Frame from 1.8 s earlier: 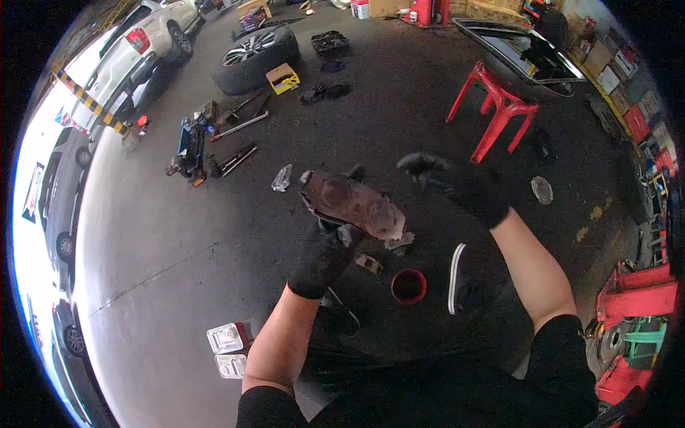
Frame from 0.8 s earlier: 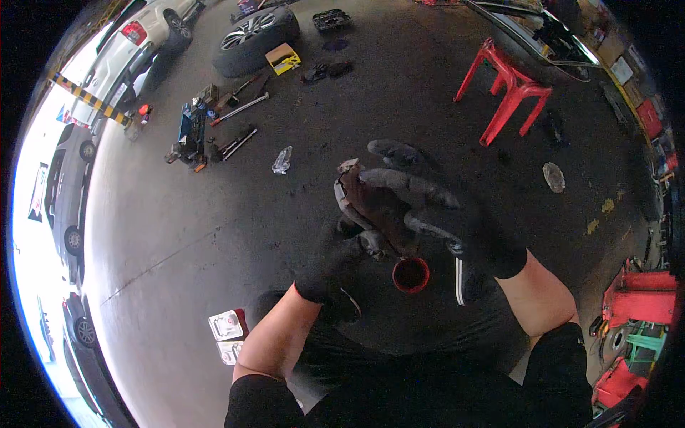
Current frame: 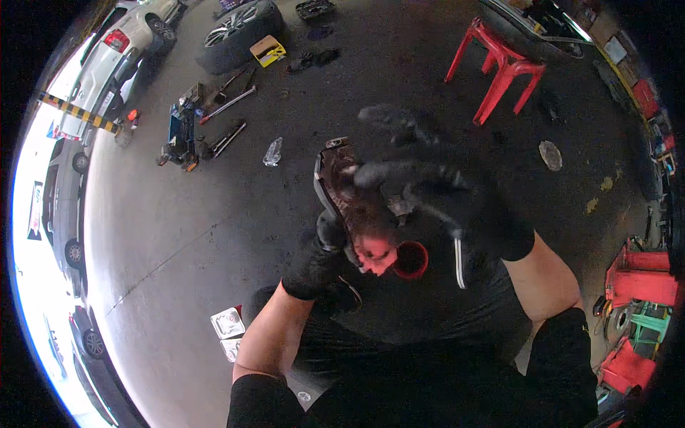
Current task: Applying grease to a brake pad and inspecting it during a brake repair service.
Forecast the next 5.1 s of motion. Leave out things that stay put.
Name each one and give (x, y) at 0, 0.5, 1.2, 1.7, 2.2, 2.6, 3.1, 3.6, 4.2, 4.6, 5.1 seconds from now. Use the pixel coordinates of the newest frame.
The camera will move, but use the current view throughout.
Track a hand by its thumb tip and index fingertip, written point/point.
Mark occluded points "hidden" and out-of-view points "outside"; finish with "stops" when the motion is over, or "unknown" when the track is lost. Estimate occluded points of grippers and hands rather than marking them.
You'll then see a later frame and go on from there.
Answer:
brake pad with two circular marks on its metal shim: (356, 207) (356, 213) (333, 192) (308, 160) (273, 153) (281, 156) (285, 159) (300, 176) (321, 182) (329, 186) (325, 188)
left hand: (350, 225)/(372, 202) (307, 216)/(367, 196) (357, 226)/(344, 167) (321, 188)/(319, 165) (293, 192)/(282, 168) (292, 205)/(286, 177) (298, 195)/(290, 187) (311, 202)/(308, 185) (339, 204)/(317, 160) (341, 219)/(317, 169) (338, 211)/(324, 180)
right hand: (410, 199)/(363, 178) (412, 182)/(375, 158) (398, 203)/(359, 175) (415, 164)/(388, 139) (415, 273)/(406, 267) (407, 282)/(406, 272) (409, 273)/(408, 270) (390, 159)/(377, 153) (394, 195)/(362, 157) (396, 209)/(365, 178) (414, 206)/(389, 191)

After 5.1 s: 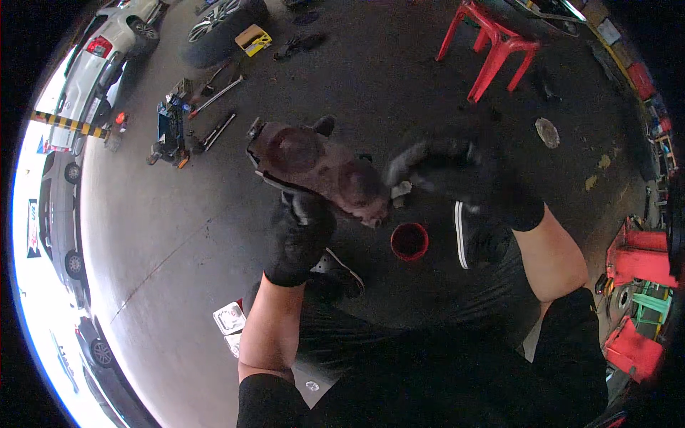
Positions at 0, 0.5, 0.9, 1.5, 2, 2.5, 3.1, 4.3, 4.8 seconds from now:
brake pad with two circular marks on its metal shim: (319, 171) (321, 175) (316, 173) (315, 171) (305, 173) (300, 177) (320, 193) (322, 185) (331, 175)
left hand: (334, 195)/(318, 164) (347, 196)/(332, 158) (340, 198)/(330, 166) (331, 195)/(320, 159) (317, 194)/(310, 174) (326, 192)/(295, 155) (355, 203)/(314, 145) (355, 195)/(314, 134) (355, 194)/(318, 141)
right hand: (416, 183)/(389, 169) (403, 188)/(375, 165) (421, 177)/(384, 160) (411, 189)/(389, 171) (407, 172)/(384, 159) (400, 198)/(372, 172) (396, 184)/(363, 142) (400, 202)/(368, 169) (392, 236)/(357, 188)

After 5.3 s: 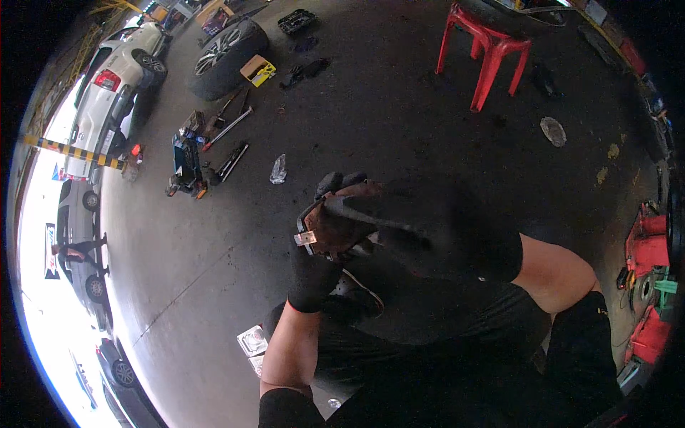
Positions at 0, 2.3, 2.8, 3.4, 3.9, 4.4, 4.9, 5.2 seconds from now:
brake pad with two circular marks on its metal shim: (338, 221) (325, 192) (335, 179) (323, 187) (328, 187) (326, 191) (303, 175) (314, 173)
left hand: (358, 225)/(342, 184) (296, 200)/(334, 178) (304, 190)/(340, 168) (293, 196)/(319, 177) (294, 197)/(327, 179) (297, 197)/(327, 186) (276, 189)/(301, 166) (293, 199)/(311, 178)
right hand: (384, 237)/(349, 200) (403, 211)/(374, 184) (399, 195)/(374, 170) (385, 224)/(364, 191) (386, 229)/(358, 187) (390, 227)/(359, 188) (414, 269)/(408, 259) (412, 267)/(401, 249)

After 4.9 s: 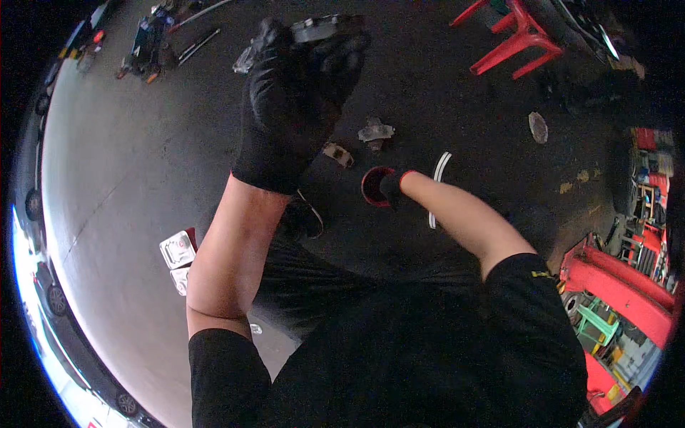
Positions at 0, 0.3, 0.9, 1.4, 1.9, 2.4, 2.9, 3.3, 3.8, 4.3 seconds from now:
brake pad with two circular marks on its metal shim: (319, 29) outside outside outside hidden outside outside outside outside outside
left hand: (275, 34)/(319, 20) (299, 48)/(327, 36) (386, 98)/(338, 45) (382, 99)/(343, 43) (269, 40)/(312, 45) (297, 40)/(342, 52) (298, 45)/(338, 54) (304, 48)/(342, 59) (292, 45)/(338, 57) (292, 45)/(340, 56)
right hand: (373, 194)/(367, 181) (367, 191)/(359, 170) (358, 176)/(351, 163) (352, 177)/(343, 162) (391, 130)/(379, 114) (427, 69)/(403, 38) (410, 88)/(392, 45) (418, 75)/(396, 47) (413, 87)/(400, 46) (418, 82)/(399, 43)

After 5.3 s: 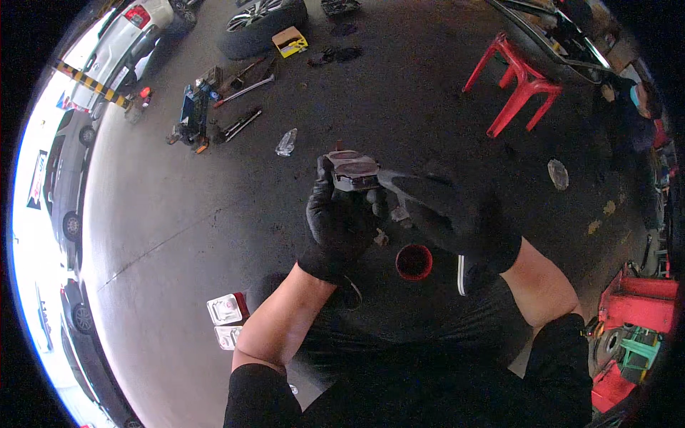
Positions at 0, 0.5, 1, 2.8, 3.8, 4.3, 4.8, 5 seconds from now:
brake pad with two circular marks on its metal shim: (352, 170) (356, 173) (353, 223) (362, 263) stops
brake pad with two circular marks on its metal shim: (401, 213) (401, 213) (401, 213) (395, 179) (285, 186) (284, 187) (279, 186) (287, 179)
left hand: (318, 169)/(349, 159) (353, 192)/(358, 166) (356, 233)/(356, 229) (388, 191)/(387, 191) (262, 180)/(286, 161) (278, 182)/(296, 161) (290, 187)/(290, 165) (274, 177)/(295, 157)
right hand: (415, 213)/(397, 179) (478, 157)/(458, 130) (469, 135)/(454, 107) (437, 194)/(431, 186) (414, 278)/(412, 270) (422, 277)/(419, 270) (417, 276)/(416, 270) (416, 273)/(415, 267)

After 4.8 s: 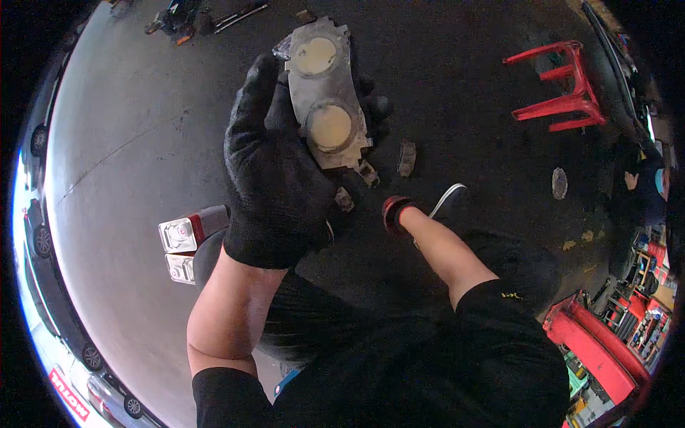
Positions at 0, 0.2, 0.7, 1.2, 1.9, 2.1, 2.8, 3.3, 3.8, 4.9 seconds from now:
brake pad with two circular marks on its metal shim: (325, 94) (346, 84) (539, 252) (590, 232) (552, 183) (542, 178) (512, 190) (539, 216) (564, 235) (522, 167)
left hand: (340, 101)/(345, 62) (313, 73)/(355, 53) (442, 189)/(438, 111) (497, 216)/(518, 148) (506, 196)/(489, 106) (496, 184)/(481, 104) (473, 161)/(473, 113) (428, 192)/(418, 114) (433, 166)/(426, 109) (433, 141)/(425, 88)
right hand: (404, 229)/(404, 222) (406, 226)/(405, 218) (508, 164)/(490, 127) (590, 226)/(567, 180) (588, 239)/(570, 168) (561, 239)/(558, 151) (544, 217)/(530, 169) (579, 180)/(563, 146) (554, 166)/(537, 134) (557, 199)/(533, 131)

